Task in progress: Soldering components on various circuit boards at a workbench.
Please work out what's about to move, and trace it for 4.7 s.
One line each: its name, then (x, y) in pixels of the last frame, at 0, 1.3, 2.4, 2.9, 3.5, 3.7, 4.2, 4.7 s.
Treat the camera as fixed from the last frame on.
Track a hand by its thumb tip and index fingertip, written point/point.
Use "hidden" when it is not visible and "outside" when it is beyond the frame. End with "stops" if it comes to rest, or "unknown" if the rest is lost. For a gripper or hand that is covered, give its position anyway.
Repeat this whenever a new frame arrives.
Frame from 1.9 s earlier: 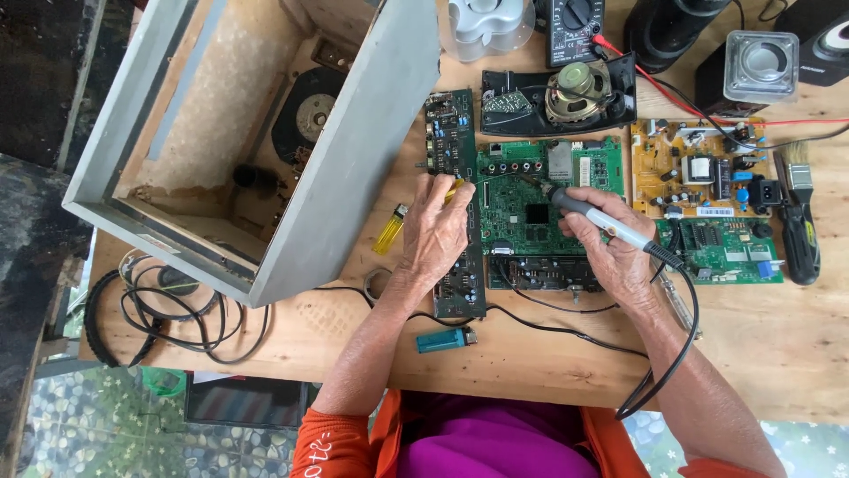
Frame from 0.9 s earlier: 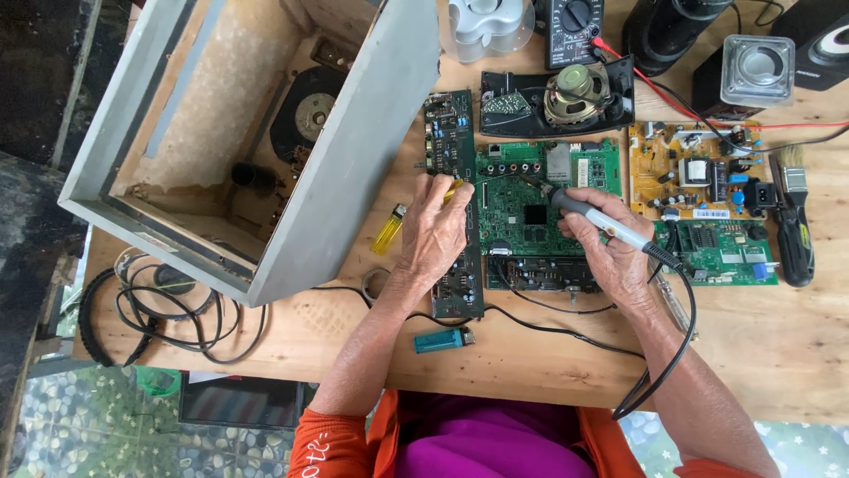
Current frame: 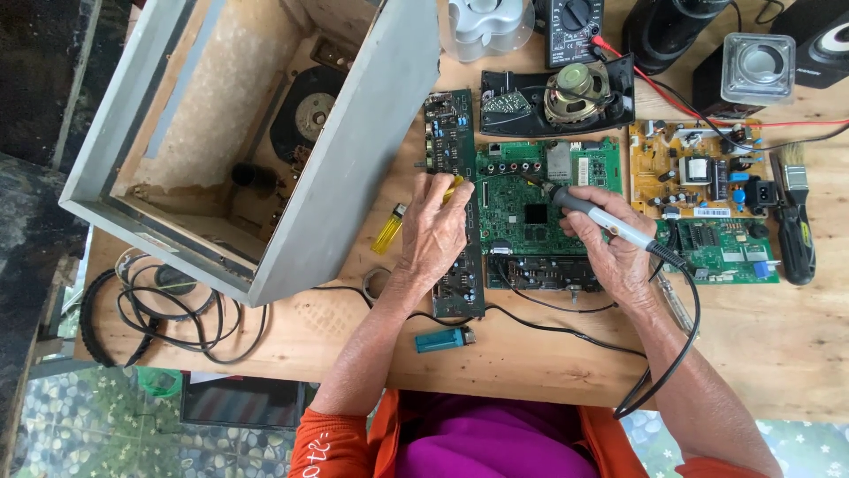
gray and white soldering iron: (602, 218) (589, 222) stops
yellow spool of solder wire: (451, 186) (439, 186) stops

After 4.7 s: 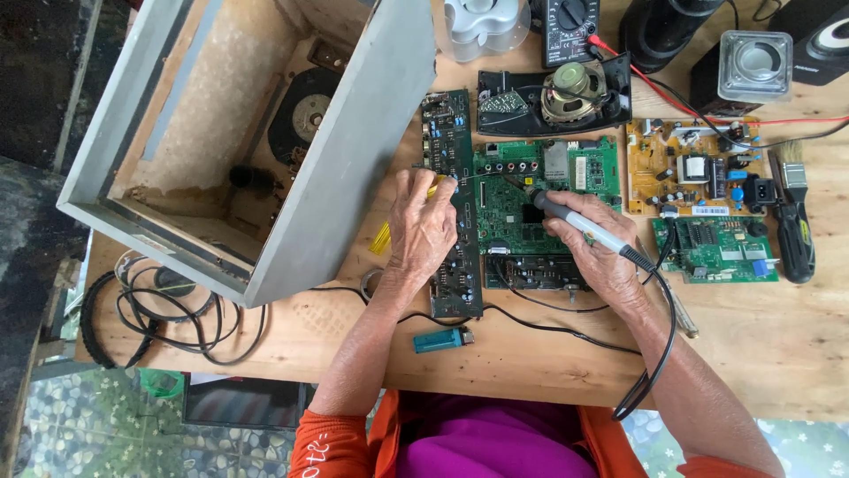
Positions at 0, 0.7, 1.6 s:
right hand: (557, 216)/(555, 194) (543, 216)/(542, 192) (540, 217)/(540, 190)

